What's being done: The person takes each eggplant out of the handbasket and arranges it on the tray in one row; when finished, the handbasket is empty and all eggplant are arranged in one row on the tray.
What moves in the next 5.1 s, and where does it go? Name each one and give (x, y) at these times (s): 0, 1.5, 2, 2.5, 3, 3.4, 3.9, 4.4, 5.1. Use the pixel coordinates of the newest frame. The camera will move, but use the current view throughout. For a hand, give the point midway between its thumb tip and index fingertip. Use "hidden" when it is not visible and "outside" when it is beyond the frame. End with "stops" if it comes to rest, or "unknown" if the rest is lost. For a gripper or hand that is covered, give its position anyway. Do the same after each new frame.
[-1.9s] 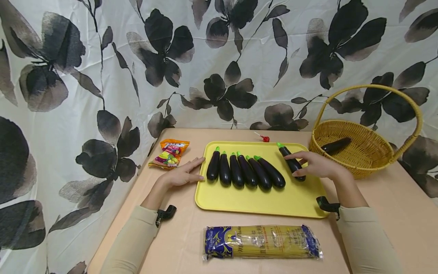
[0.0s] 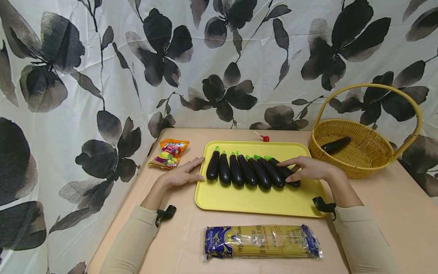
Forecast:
right hand: (281, 173) (319, 126) (337, 127) (337, 137) (336, 140) (338, 140) (337, 141) (336, 141) (333, 142)

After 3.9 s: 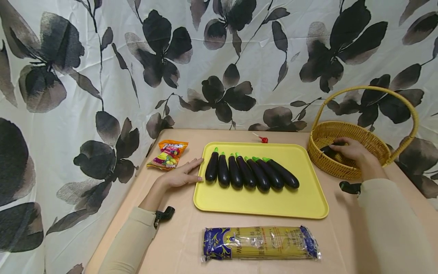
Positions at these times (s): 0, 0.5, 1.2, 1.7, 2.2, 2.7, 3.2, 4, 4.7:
dark eggplant with dull stem: (333, 148) (331, 148) (330, 147) (330, 148) (332, 146) (336, 136) (327, 139) (306, 149) (297, 166)
right hand: (335, 142) (333, 142) (331, 143) (329, 145) (332, 144) (337, 131) (328, 136) (306, 147) (295, 166)

